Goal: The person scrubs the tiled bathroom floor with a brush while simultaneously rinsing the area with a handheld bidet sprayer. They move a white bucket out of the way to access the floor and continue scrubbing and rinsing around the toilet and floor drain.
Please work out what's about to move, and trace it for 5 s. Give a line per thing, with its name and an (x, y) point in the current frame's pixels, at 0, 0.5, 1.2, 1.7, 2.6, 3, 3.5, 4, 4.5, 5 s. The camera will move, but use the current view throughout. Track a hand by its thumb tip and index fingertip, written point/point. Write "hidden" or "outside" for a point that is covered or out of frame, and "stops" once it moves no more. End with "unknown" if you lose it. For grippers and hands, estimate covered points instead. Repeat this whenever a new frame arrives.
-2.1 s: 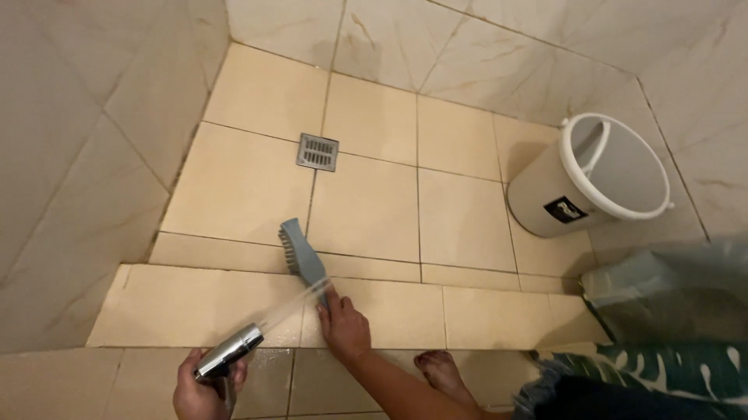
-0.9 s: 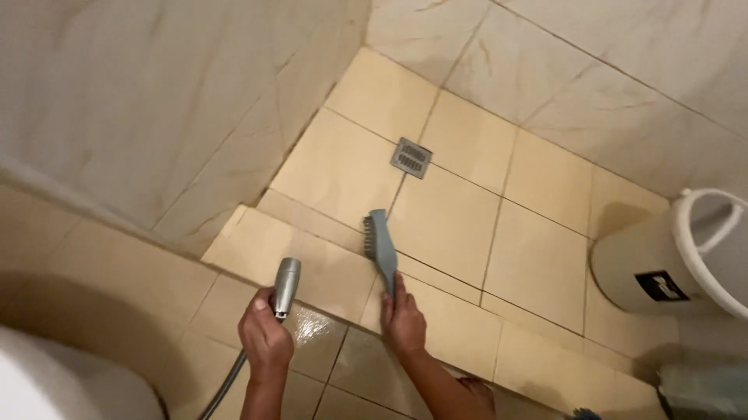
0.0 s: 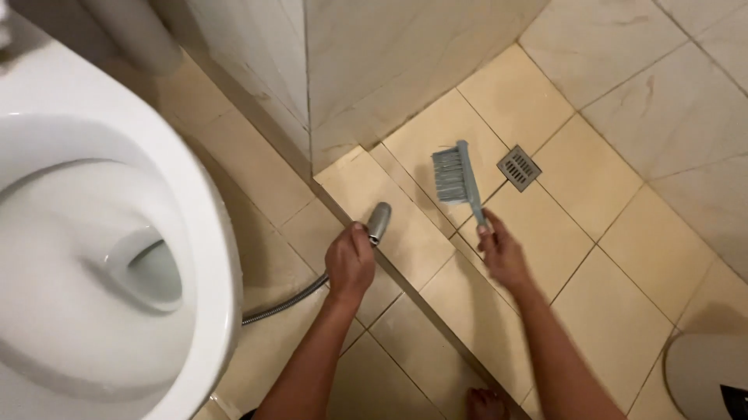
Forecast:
gray-blue scrub brush: (465, 187) (507, 174) (458, 228) (453, 262) (431, 207) (430, 191) (430, 201) (450, 216) (453, 226) (481, 237)
chrome handheld bidet sprayer with hose: (375, 228) (357, 254) (399, 224) (425, 221) (421, 180) (424, 200) (430, 216) (409, 193) (414, 213) (408, 203)
left hand: (357, 227)/(368, 238) (334, 253)/(348, 266) (388, 218)/(388, 237) (419, 218)/(416, 236) (414, 169)/(408, 200) (420, 192)/(411, 211) (427, 210)/(416, 227) (405, 184)/(400, 207) (404, 207)/(400, 230) (397, 196)/(396, 225)
right hand: (482, 228)/(483, 212) (542, 206)/(537, 192) (492, 246)/(478, 237) (482, 283)/(464, 273) (455, 224)/(437, 223) (445, 204)/(434, 210) (440, 226)/(438, 216) (472, 245)/(468, 228) (471, 256)/(469, 239) (503, 271)/(499, 253)

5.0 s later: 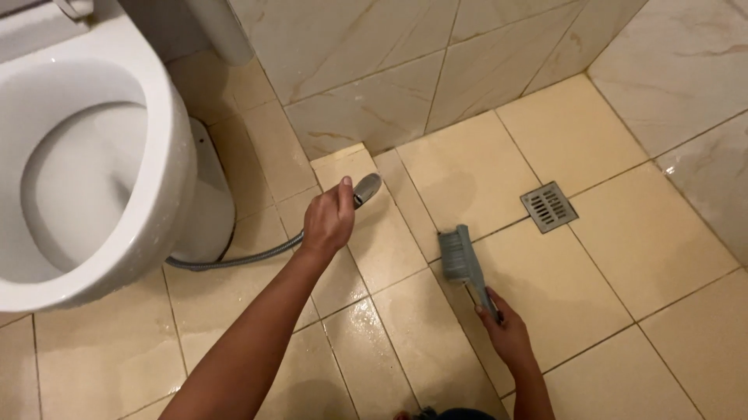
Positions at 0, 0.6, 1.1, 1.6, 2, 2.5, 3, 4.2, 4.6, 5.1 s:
gray-blue scrub brush: (467, 264) (469, 268) (449, 248) (435, 234) (449, 269) (397, 185) (423, 187) (562, 280) (499, 273) (525, 260)
chrome handheld bidet sprayer with hose: (362, 192) (367, 197) (377, 212) (382, 217) (384, 222) (384, 213) (380, 205) (398, 231) (402, 239) (403, 236)
left hand: (346, 180)/(350, 214) (370, 197)/(361, 208) (377, 205)/(368, 224) (377, 208)/(369, 230) (372, 209)/(370, 233) (369, 202)/(370, 227) (365, 194)/(368, 220) (385, 214)/(387, 240) (390, 219)/(392, 246) (384, 215)/(394, 245)
right hand: (479, 307)/(487, 289) (480, 311)/(487, 292) (461, 289)/(470, 270) (445, 275)/(456, 253) (468, 309)/(471, 290) (411, 220)/(415, 203) (430, 218)/(438, 205) (560, 324)/(572, 313) (511, 313)/(515, 302) (537, 298)/(539, 289)

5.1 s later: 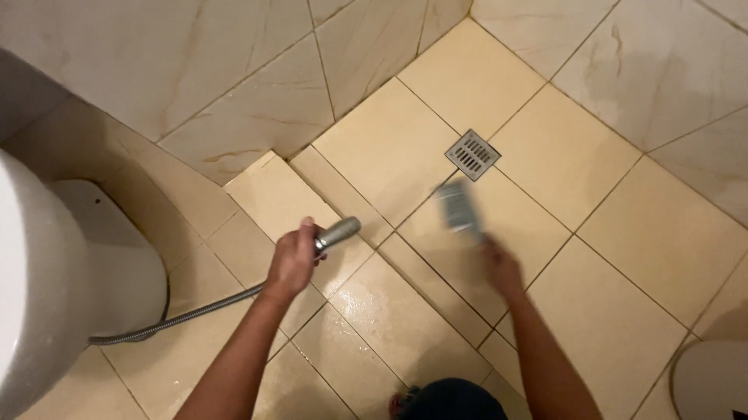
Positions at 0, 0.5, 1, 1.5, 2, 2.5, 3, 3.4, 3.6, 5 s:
gray-blue scrub brush: (465, 213) (494, 172) (459, 181) (395, 232) (364, 148) (380, 203) (510, 181) (525, 178) (467, 186) (395, 116)
chrome handheld bidet sprayer with hose: (334, 236) (326, 235) (338, 233) (303, 199) (310, 201) (333, 216) (333, 223) (335, 220) (332, 215) (327, 199)
left hand: (306, 222)/(330, 247) (300, 217)/(329, 253) (312, 221)/(334, 241) (281, 190)/(293, 223) (293, 194)/(302, 221) (313, 207)/(319, 231) (312, 211)/(329, 229) (310, 204)/(333, 236) (309, 202)/(332, 232) (301, 191)/(319, 201)
right hand: (486, 245)/(486, 236) (500, 205)/(507, 193) (470, 218)/(476, 202) (424, 276)/(424, 250) (378, 177)/(383, 160) (399, 236)/(403, 215) (515, 212)/(514, 203) (519, 204)/(528, 199) (477, 219)/(486, 206) (410, 142)/(416, 136)

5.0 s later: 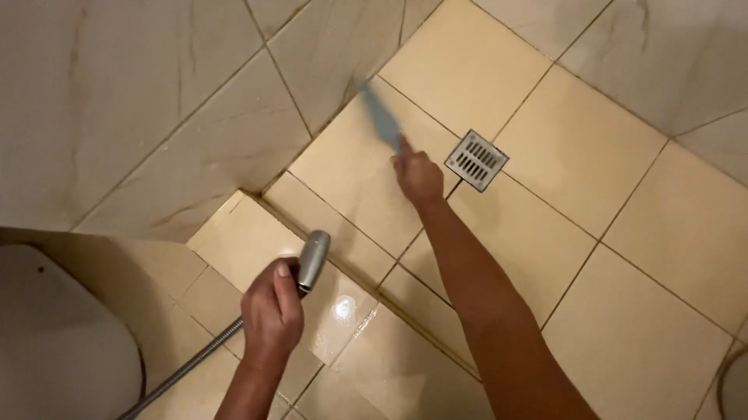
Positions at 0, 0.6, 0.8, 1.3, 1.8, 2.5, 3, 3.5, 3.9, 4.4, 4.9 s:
gray-blue scrub brush: (382, 119) (482, 203) (329, 200) (601, 293) (569, 235) (514, 178) (519, 163) (571, 293) (472, 244) (497, 173) (461, 177)
chrome handheld bidet sprayer with hose: (311, 264) (308, 262) (313, 280) (325, 323) (337, 308) (341, 299) (336, 295) (299, 305) (342, 296) (337, 283) (372, 314)
left hand: (277, 263)/(301, 264) (280, 263)/(300, 270) (283, 272)/(303, 284) (294, 312)/(327, 330) (309, 300)/(341, 319) (308, 291)/(342, 304) (302, 288)/(340, 303) (265, 294)/(301, 321) (307, 288)/(336, 297) (301, 275)/(332, 281) (345, 307)/(363, 320)
right hand: (402, 150)/(409, 140) (495, 249)/(506, 228) (367, 236)/(365, 211) (606, 342)/(616, 322) (563, 282)/(566, 276) (531, 216)/(536, 203) (522, 199)/(526, 188) (599, 339)/(597, 321) (515, 288)/(511, 264) (505, 216)/(510, 197) (447, 213)/(446, 217)

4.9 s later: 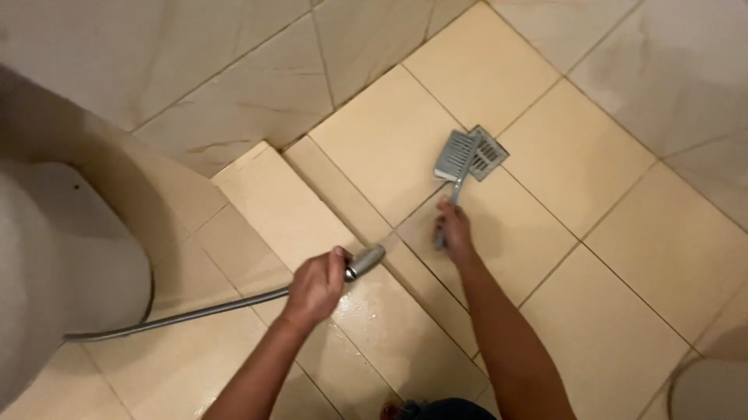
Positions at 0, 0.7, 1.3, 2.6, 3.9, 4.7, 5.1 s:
gray-blue scrub brush: (459, 173) (415, 200) (380, 212) (511, 183) (387, 110) (456, 143) (481, 170)
chrome handheld bidet sprayer with hose: (362, 264) (347, 246) (299, 230) (330, 224) (301, 207) (326, 240) (338, 247)
left hand: (340, 250)/(354, 271) (328, 242)/(332, 266) (277, 227)/(298, 247) (306, 215)/(324, 231) (283, 208)/(294, 222) (299, 235)/(317, 242) (310, 236)/(331, 245)
right hand: (443, 204)/(441, 208) (411, 235)/(403, 232) (395, 248)/(406, 221) (514, 228)/(510, 224) (399, 144)/(404, 133) (459, 183)/(471, 171) (471, 203)/(490, 194)

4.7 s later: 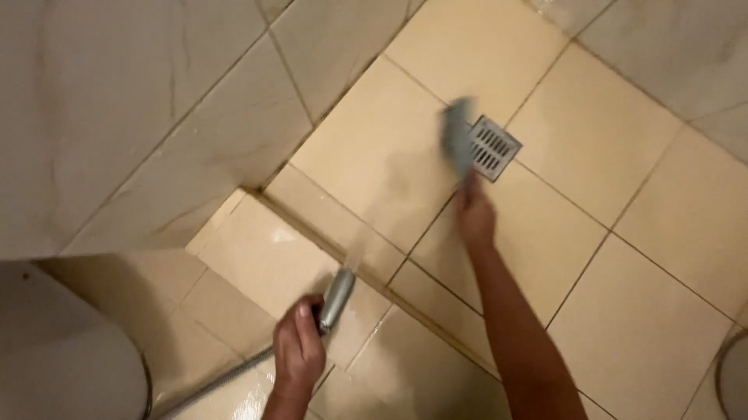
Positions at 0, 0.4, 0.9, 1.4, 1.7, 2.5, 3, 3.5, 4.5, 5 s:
gray-blue scrub brush: (460, 142) (493, 169) (535, 334) (405, 275) (587, 396) outside outside (601, 416) (492, 298) (531, 173)
chrome handheld bidet sprayer with hose: (335, 301) (350, 302) (345, 308) (366, 335) (367, 341) (379, 349) (376, 354) (371, 363) (355, 308) (341, 312)
left hand: (303, 307)/(325, 303) (316, 300)/(340, 297) (312, 303)/(345, 315) (335, 316)/(358, 330) (338, 320)/(365, 346) (357, 331)/(376, 356) (345, 339)/(374, 372) (337, 353)/(371, 375) (322, 307)/(351, 321) (314, 305)/(351, 319)
right hand: (471, 190)/(481, 170) (487, 210)/(505, 194) (567, 366)/(562, 342) (444, 299)/(441, 278) outside/(615, 413) outside outside outside (536, 340)/(530, 317) (530, 223)/(541, 214)

